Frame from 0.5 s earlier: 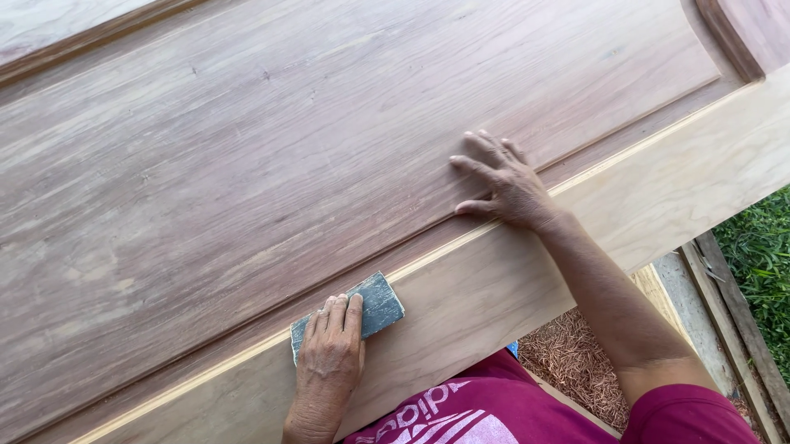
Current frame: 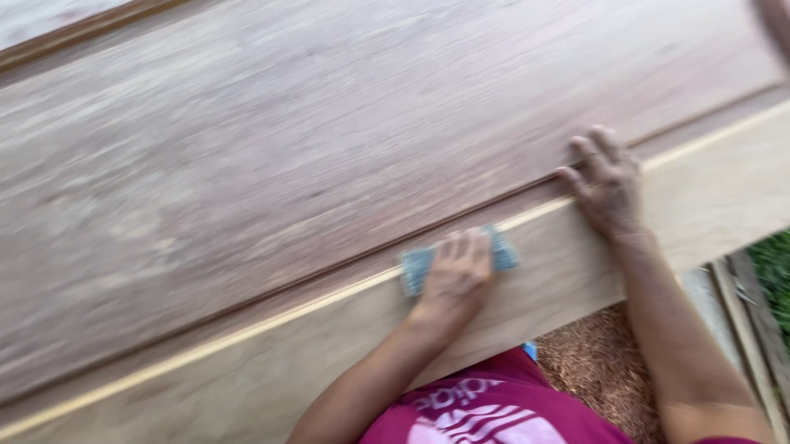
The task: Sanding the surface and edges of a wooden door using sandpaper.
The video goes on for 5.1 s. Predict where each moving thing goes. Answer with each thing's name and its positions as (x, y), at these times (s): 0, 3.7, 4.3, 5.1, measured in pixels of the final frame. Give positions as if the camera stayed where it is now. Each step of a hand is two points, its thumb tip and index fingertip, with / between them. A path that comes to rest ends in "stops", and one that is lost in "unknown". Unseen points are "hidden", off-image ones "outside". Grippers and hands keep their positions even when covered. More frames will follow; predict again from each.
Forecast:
folded blue-gray sandpaper: (458, 260) (236, 331) (300, 305) (359, 301)
left hand: (471, 261)/(475, 235) (248, 313)/(270, 305) (315, 289)/(331, 285) (376, 286)/(382, 277)
right hand: (557, 177)/(575, 144) (540, 171)/(530, 169) (556, 169)/(570, 152) (559, 167)/(570, 143)

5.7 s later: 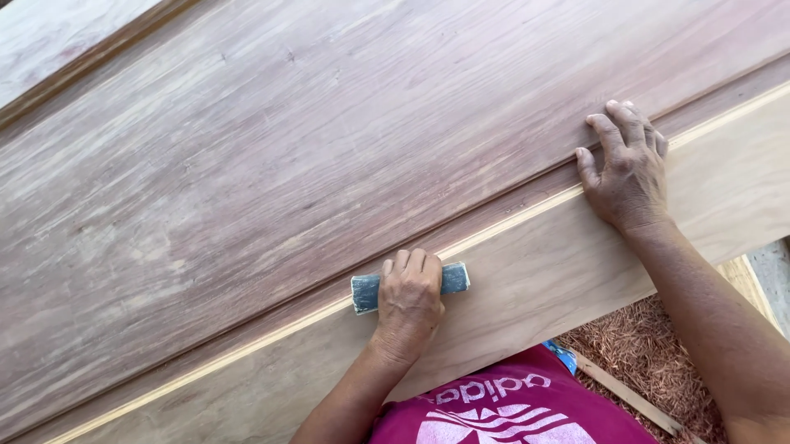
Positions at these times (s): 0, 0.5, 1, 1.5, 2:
folded blue-gray sandpaper: (410, 286) (508, 223) (446, 265) (520, 230) (540, 219)
left hand: (420, 270)/(432, 270) (525, 220)/(534, 211) (465, 248)/(471, 246) (533, 218)/(535, 222) (561, 212)/(560, 210)

